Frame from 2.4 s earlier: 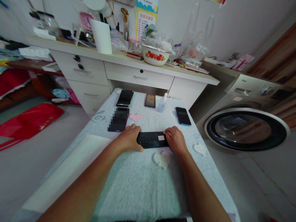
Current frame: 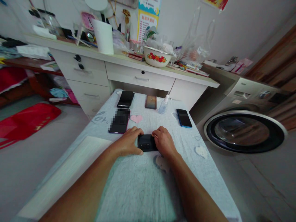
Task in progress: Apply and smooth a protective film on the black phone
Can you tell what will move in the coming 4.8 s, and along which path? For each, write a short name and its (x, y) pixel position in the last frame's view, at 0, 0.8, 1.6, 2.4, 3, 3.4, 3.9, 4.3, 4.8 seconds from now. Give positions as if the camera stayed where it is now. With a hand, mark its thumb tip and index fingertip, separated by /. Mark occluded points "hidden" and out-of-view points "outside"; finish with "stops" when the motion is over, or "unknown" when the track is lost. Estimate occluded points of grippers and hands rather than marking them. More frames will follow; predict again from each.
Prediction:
right hand: (155, 135)/(152, 136) (156, 134)/(152, 135) (158, 134)/(154, 135) (170, 133)/(166, 135) (160, 134)/(156, 135) (152, 135)/(148, 136) (158, 135)/(155, 136) (168, 134)/(164, 135) (167, 136)/(164, 136)

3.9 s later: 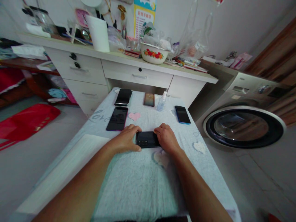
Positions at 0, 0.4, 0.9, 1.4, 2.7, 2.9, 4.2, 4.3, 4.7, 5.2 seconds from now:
right hand: (156, 131)/(153, 133) (166, 131)/(162, 132) (165, 132)/(162, 133) (158, 137)/(155, 138) (158, 134)/(155, 135) (158, 132)/(155, 133) (161, 134)/(158, 135) (163, 133)/(160, 134) (168, 131)/(165, 132) (163, 131)/(158, 132)

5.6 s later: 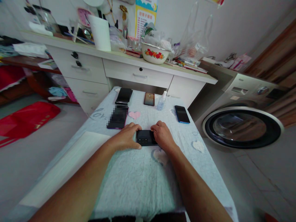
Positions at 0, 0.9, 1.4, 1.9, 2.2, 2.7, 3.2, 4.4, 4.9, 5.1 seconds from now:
right hand: (154, 130)/(150, 131) (165, 129)/(162, 131) (170, 129)/(167, 130) (170, 133)/(169, 133) (171, 136)/(170, 137) (173, 143)/(173, 145) (170, 135)/(169, 135) (172, 142)/(171, 143) (172, 140)/(171, 142) (170, 137)/(169, 138)

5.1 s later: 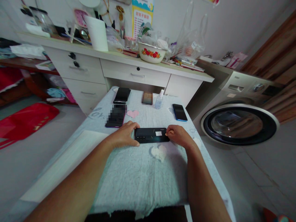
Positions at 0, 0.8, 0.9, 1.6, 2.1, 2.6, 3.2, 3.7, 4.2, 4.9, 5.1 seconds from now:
right hand: (168, 134)/(167, 135) (162, 132)/(160, 133) (160, 134)/(158, 134) (159, 131)/(158, 131) (163, 127)/(162, 128) (156, 132)/(153, 132) (155, 131)/(152, 132) (163, 127)/(161, 128) (159, 128)/(156, 129) (154, 129)/(151, 129) (157, 127)/(155, 128)

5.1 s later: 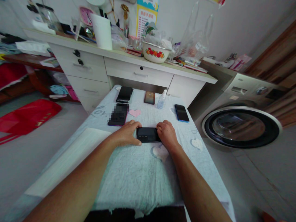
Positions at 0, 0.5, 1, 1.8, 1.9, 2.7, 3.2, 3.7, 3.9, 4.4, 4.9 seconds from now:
right hand: (159, 127)/(157, 128) (168, 125)/(166, 126) (167, 126)/(164, 126) (156, 126)/(153, 127) (155, 126)/(152, 127) (163, 126)/(160, 127) (169, 126)/(166, 127) (159, 126)/(156, 127) (156, 126)/(153, 127) (152, 130)/(150, 131) (159, 127)/(157, 128)

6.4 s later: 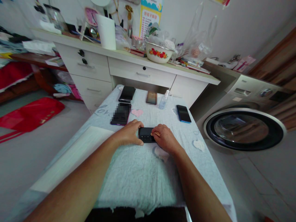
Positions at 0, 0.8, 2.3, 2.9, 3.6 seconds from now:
right hand: (154, 134)/(152, 135) (157, 131)/(156, 131) (158, 130)/(156, 132) (160, 132)/(158, 134) (154, 136)/(153, 138)

